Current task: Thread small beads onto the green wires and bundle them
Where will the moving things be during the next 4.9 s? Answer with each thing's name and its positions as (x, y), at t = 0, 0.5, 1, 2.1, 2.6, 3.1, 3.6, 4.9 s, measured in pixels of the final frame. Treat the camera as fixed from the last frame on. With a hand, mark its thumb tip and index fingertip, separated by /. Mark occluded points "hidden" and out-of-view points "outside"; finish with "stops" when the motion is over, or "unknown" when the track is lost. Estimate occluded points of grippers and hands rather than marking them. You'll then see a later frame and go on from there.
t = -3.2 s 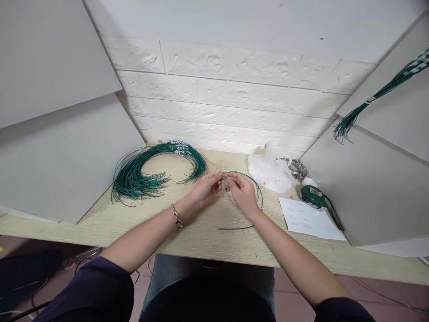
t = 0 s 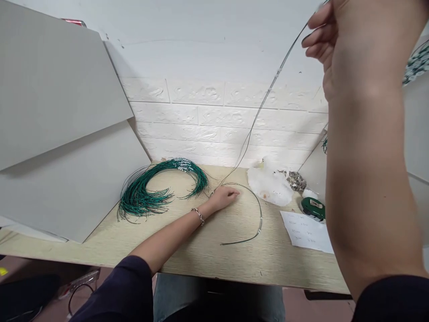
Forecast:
green wire strand with white beads: hidden (256, 96) (222, 82) (170, 144) (195, 124) (182, 147) (166, 157) (167, 155)
left hand: (236, 195)/(241, 197) (233, 189)/(238, 188) (188, 137)/(193, 135) (185, 93)/(190, 101) (187, 125)/(200, 132) unknown

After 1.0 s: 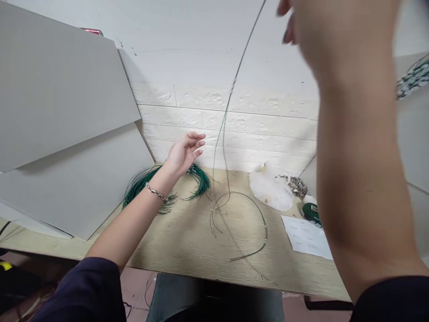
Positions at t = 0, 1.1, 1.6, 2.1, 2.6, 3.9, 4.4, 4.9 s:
green wire strand with white beads: (231, 92) (179, 147) (203, 128) (187, 149) (171, 158) (172, 156) (168, 158) (167, 156)
left hand: (195, 140)/(199, 138) (195, 100)/(199, 107) (196, 129)/(207, 135) unknown
right hand: outside/(259, 13) (197, 90)/(199, 99) (234, 87)/(229, 99) (223, 139)/(220, 139) (201, 165)/(197, 166) (195, 171)/(201, 164) (199, 167)/(203, 163) (198, 178)/(197, 179)

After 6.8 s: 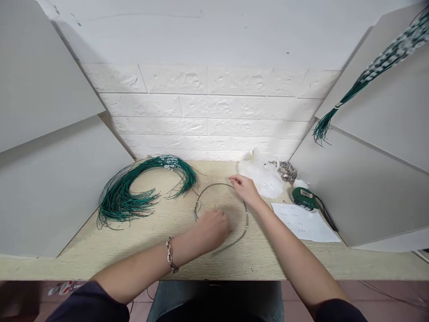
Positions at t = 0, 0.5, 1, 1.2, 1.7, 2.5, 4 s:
green wire strand with white beads: (243, 199) (243, 193) (254, 208) (248, 200) (229, 175) (260, 154) (216, 177)
left hand: (229, 229)/(224, 228) (247, 209)/(251, 207) (250, 206)/(249, 207) (244, 201)/(245, 202) (237, 183)/(236, 189) (224, 187)/(223, 193) (208, 189)/(218, 186)
right hand: (234, 181)/(228, 179) (243, 172)/(238, 171) (255, 168)/(251, 163) (255, 167)/(253, 161) (232, 179)/(229, 179) (286, 118)/(284, 123) (214, 190)/(214, 194)

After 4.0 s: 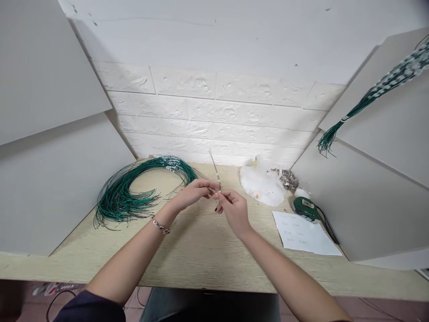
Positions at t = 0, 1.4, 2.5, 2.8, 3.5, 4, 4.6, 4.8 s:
green wire strand with white beads: (219, 182) (213, 201) (231, 229) (232, 228) (240, 240) (242, 247) stops
left hand: (211, 193)/(220, 190) (196, 170)/(197, 170) (208, 176)/(207, 181) (205, 173)/(204, 178) (218, 183)/(217, 188) (220, 188)/(221, 190) stops
right hand: (217, 194)/(216, 198) (200, 215)/(203, 218) (274, 192)/(275, 192) (270, 193)/(269, 191) (272, 192)/(271, 191) (227, 190)/(225, 190) stops

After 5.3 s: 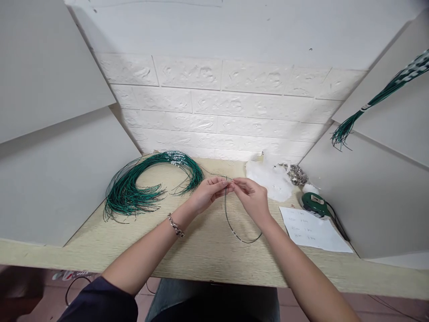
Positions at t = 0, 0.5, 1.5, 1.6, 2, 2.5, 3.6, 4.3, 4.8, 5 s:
green wire strand with white beads: (251, 241) (247, 247) (238, 253) stops
left hand: (229, 182)/(229, 185) (233, 187)/(231, 192) (236, 190)/(236, 195) (236, 190)/(237, 194) (236, 189)/(236, 195) stops

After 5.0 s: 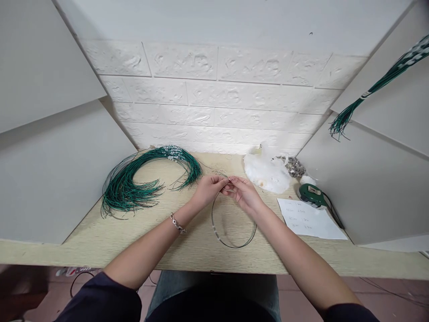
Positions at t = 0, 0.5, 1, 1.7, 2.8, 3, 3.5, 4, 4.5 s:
green wire strand with white beads: (238, 247) (238, 246) (238, 247) (238, 247) (238, 246) (238, 245) (245, 247) (256, 241) (258, 238)
left hand: (233, 180)/(232, 188) (233, 179)/(233, 186) (232, 179)/(231, 187) (232, 179)/(231, 186) (233, 179)/(232, 183) (232, 179)/(231, 182) (233, 182)/(230, 189) (230, 178)/(228, 185) (227, 177)/(226, 181)

